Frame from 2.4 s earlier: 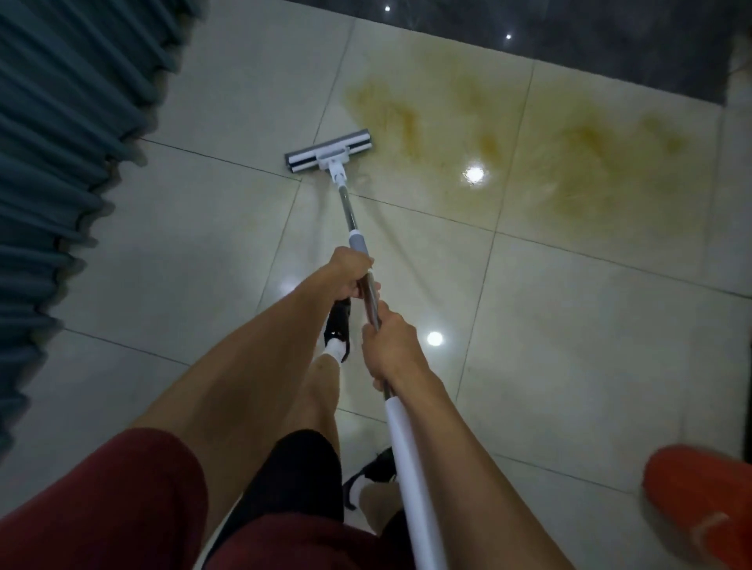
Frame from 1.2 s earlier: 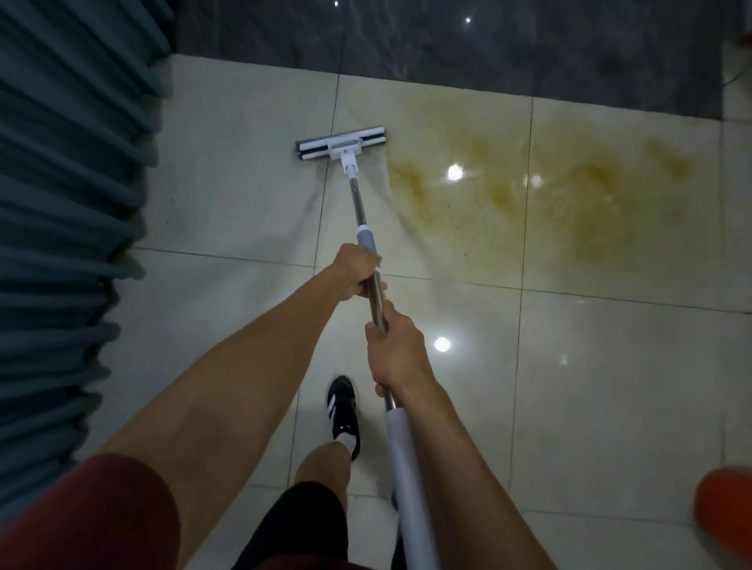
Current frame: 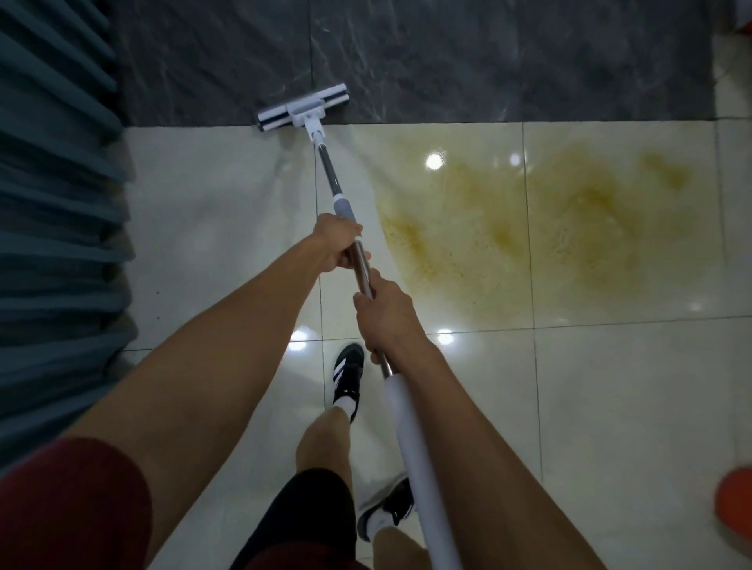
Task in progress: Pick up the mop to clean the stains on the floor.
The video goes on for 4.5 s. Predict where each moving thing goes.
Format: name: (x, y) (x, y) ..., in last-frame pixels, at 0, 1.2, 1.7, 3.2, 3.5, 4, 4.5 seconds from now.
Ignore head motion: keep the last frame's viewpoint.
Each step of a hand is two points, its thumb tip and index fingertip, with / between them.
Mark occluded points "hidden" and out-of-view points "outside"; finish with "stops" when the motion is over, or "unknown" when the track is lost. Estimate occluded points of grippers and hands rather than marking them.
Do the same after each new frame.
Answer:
white sponge mop with metal handle: (361, 266) (483, 494) (474, 295) (518, 556) (527, 473) (579, 265) (573, 311)
left hand: (362, 229)/(355, 235) (484, 443)/(473, 436) (476, 260)/(464, 260) (523, 504)/(514, 492) (535, 432)/(520, 421) (585, 238)/(568, 240) (581, 283)/(564, 279)
right hand: (362, 292)/(365, 275) (502, 561)/(494, 526) (485, 320)/(479, 304) outside (541, 526)/(535, 500) (593, 286)/(584, 276) (592, 337)/(584, 324)

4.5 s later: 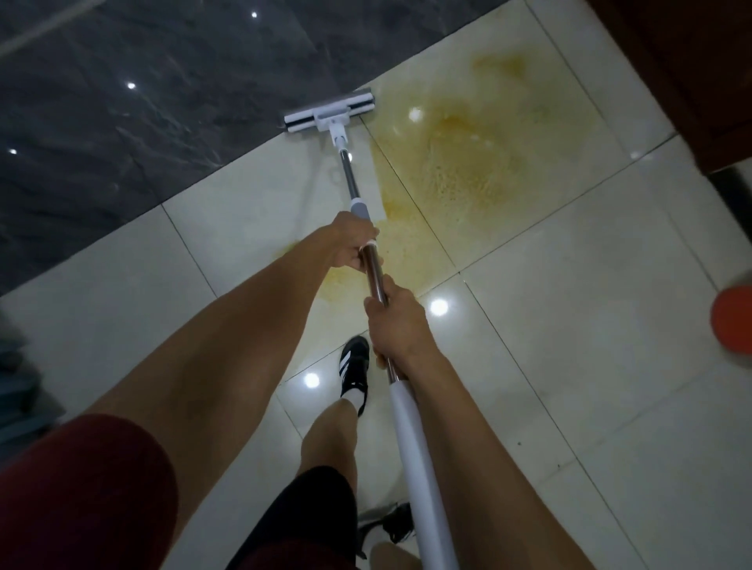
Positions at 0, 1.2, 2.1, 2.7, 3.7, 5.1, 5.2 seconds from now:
white sponge mop with metal handle: (374, 270) (480, 400) (472, 154) (544, 403) (597, 222) (720, 305) (739, 342)
left hand: (379, 237)/(372, 239) (480, 356)/(472, 354) (478, 131)/(466, 138) (544, 362)/(525, 357) (590, 194)/(580, 198) (698, 272)/(677, 278) (713, 305)/(697, 311)
right hand: (372, 294)/(374, 282) (495, 447)/(486, 428) (487, 164)/(477, 167) (570, 458)/(556, 441) (624, 233)/(612, 219) outside outside

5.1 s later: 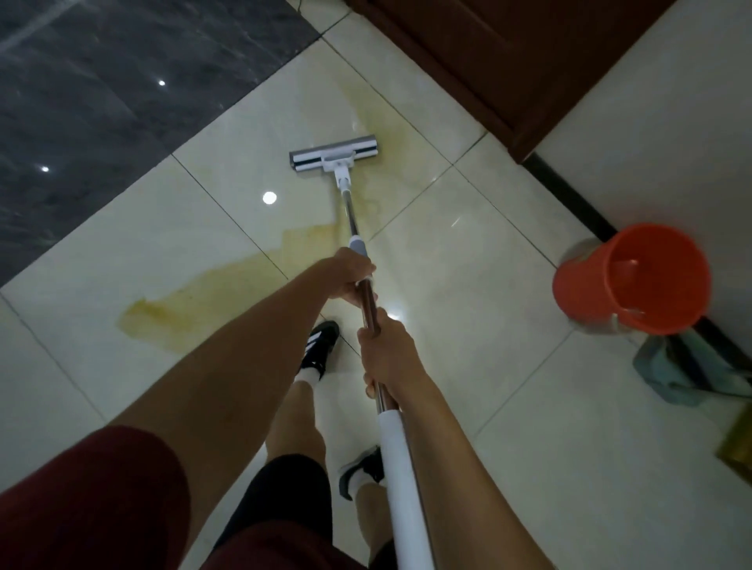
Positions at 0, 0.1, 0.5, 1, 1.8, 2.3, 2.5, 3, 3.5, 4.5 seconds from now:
white sponge mop with metal handle: (368, 303) (384, 335) (408, 340) (390, 184) (376, 29) (445, 170) (483, 257) (517, 345) (468, 207) (479, 406)
left hand: (374, 273)/(370, 281) (387, 302)/(385, 309) (408, 307)/(406, 309) (385, 154)/(388, 167) (376, 16)/(373, 26) (443, 152)/(436, 159) (479, 232)/(471, 239) (508, 312)/(506, 316) (464, 184)/(460, 191) (479, 367)/(469, 375)
right hand: (364, 327)/(364, 324) (386, 364)/(384, 359) (414, 367)/(409, 367) (393, 188)/(390, 192) (377, 21)/(377, 31) (453, 175)/(450, 180) (500, 278)/(492, 276) (544, 378)/(531, 372) (476, 214)/(473, 215) (491, 448)/(483, 432)

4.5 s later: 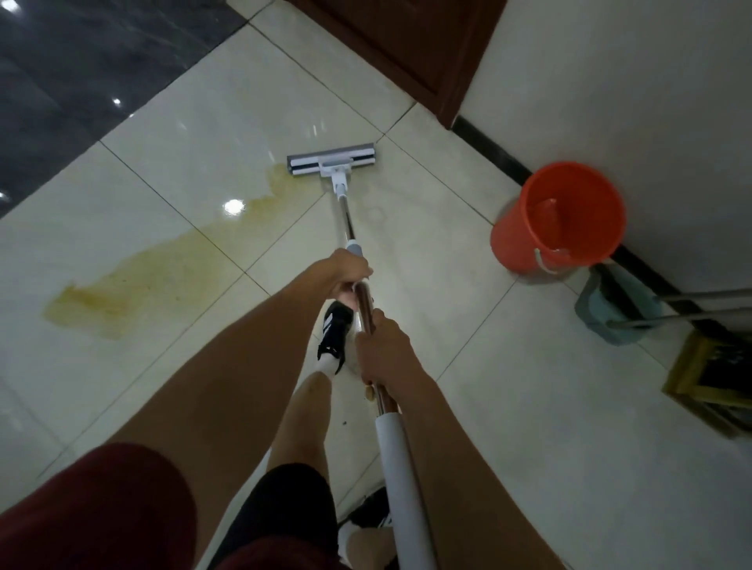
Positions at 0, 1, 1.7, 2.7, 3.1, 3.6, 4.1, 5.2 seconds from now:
white sponge mop with metal handle: (364, 304) (360, 313) (327, 156) (491, 323) (430, 252) (269, 124) (297, 121) (355, 168)
left hand: (370, 273)/(362, 284) (365, 281)/(359, 287) (333, 138)/(326, 145) (465, 293)/(462, 305) (408, 233)/(406, 236) (257, 112)/(258, 126) (278, 109)/(281, 127) (326, 164)/(329, 177)
right hand: (364, 331)/(363, 323) (362, 345)/(364, 322) (326, 166)/(330, 150) (540, 362)/(517, 335) (466, 272)/(447, 257) (285, 129)/(275, 122) (321, 121)/(303, 112) (396, 161)/(364, 158)

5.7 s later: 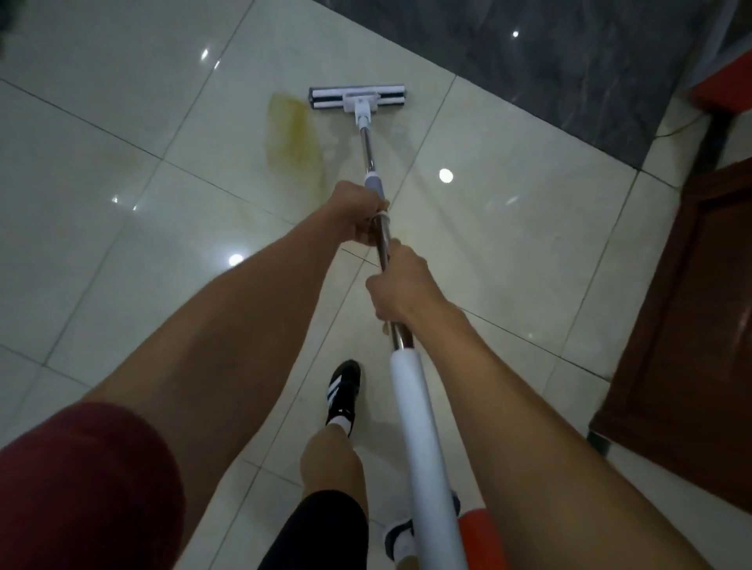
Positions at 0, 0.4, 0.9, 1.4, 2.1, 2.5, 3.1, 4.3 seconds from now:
white sponge mop with metal handle: (383, 237) (363, 254) (385, 477) (380, 510) (238, 134) (245, 106) (321, 272) (261, 292)
left hand: (387, 208)/(382, 215) (373, 223)/(362, 232) (385, 423)/(379, 437) (376, 450)/(368, 455) (249, 110)/(245, 121) (253, 83)/(252, 97) (333, 241)/(313, 244) (271, 250)/(263, 256)
right hand: (379, 281)/(385, 256) (354, 304)/(365, 268) (391, 563)/(393, 506) outside/(381, 539) (227, 160)/(233, 150) (238, 131)/(238, 119) (321, 318)/(321, 282) (277, 359)/(277, 317)

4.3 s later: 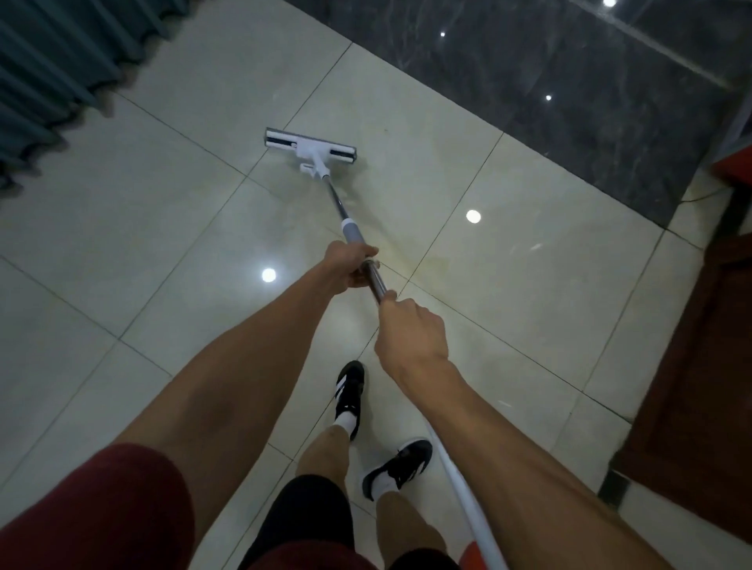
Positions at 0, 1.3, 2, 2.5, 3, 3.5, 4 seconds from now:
white sponge mop with metal handle: (374, 280) (390, 484) (341, 404) (302, 356) (229, 565) outside (318, 404)
left hand: (378, 251)/(366, 257) (394, 432)/(389, 448) (356, 364)/(347, 369) (321, 324)/(315, 326) (264, 511)/(255, 520) (273, 559)/(265, 562) (346, 371)/(344, 373)
right hand: (394, 325)/(394, 296) (393, 539)/(392, 512) (333, 441)/(331, 425) (285, 387)/(291, 373) outside outside (295, 430)/(299, 415)

